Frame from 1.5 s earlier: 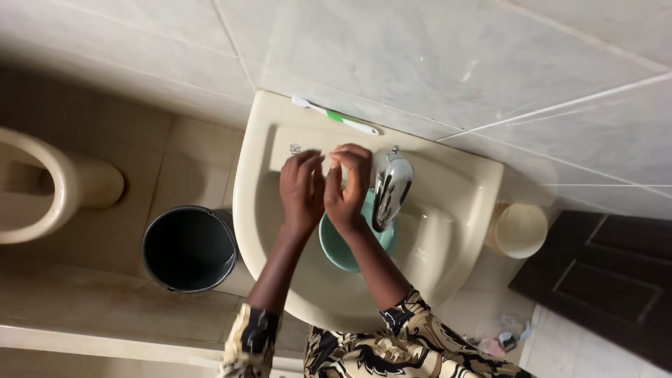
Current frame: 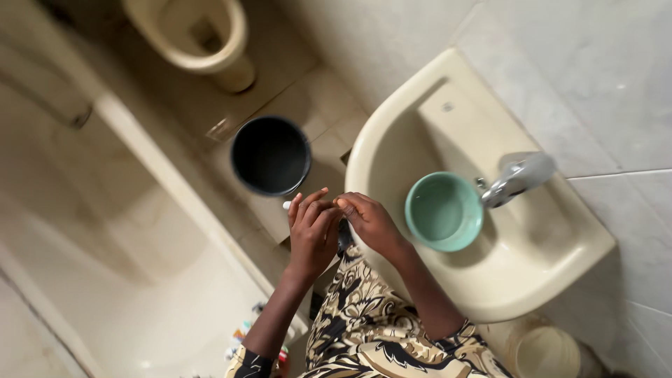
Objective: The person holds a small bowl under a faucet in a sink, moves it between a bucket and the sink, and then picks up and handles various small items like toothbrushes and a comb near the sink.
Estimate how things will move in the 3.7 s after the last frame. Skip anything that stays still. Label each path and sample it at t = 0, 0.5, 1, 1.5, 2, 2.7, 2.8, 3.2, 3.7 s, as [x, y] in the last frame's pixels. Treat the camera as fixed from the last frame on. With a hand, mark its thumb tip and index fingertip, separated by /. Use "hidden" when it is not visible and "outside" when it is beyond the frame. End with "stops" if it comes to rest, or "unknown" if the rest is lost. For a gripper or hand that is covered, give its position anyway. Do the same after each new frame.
white and green toothbrush: [320, 206] [255, 247] [232, 298] [227, 296] [249, 299] [249, 299] [249, 299] [249, 299] hidden
left hand: [338, 215]/[340, 210] [244, 280]/[243, 276] [230, 314]/[229, 309] [236, 312]/[232, 310] [236, 320]/[231, 316] [338, 316]/[335, 303] [343, 319]/[340, 305] [297, 332]/[286, 321] outside
right hand: [343, 204]/[342, 202] [259, 259]/[264, 259] [228, 315]/[229, 307] [223, 309]/[228, 296] [252, 304]/[252, 299] [344, 307]/[340, 300] [348, 313]/[344, 305] [298, 326]/[293, 321] outside

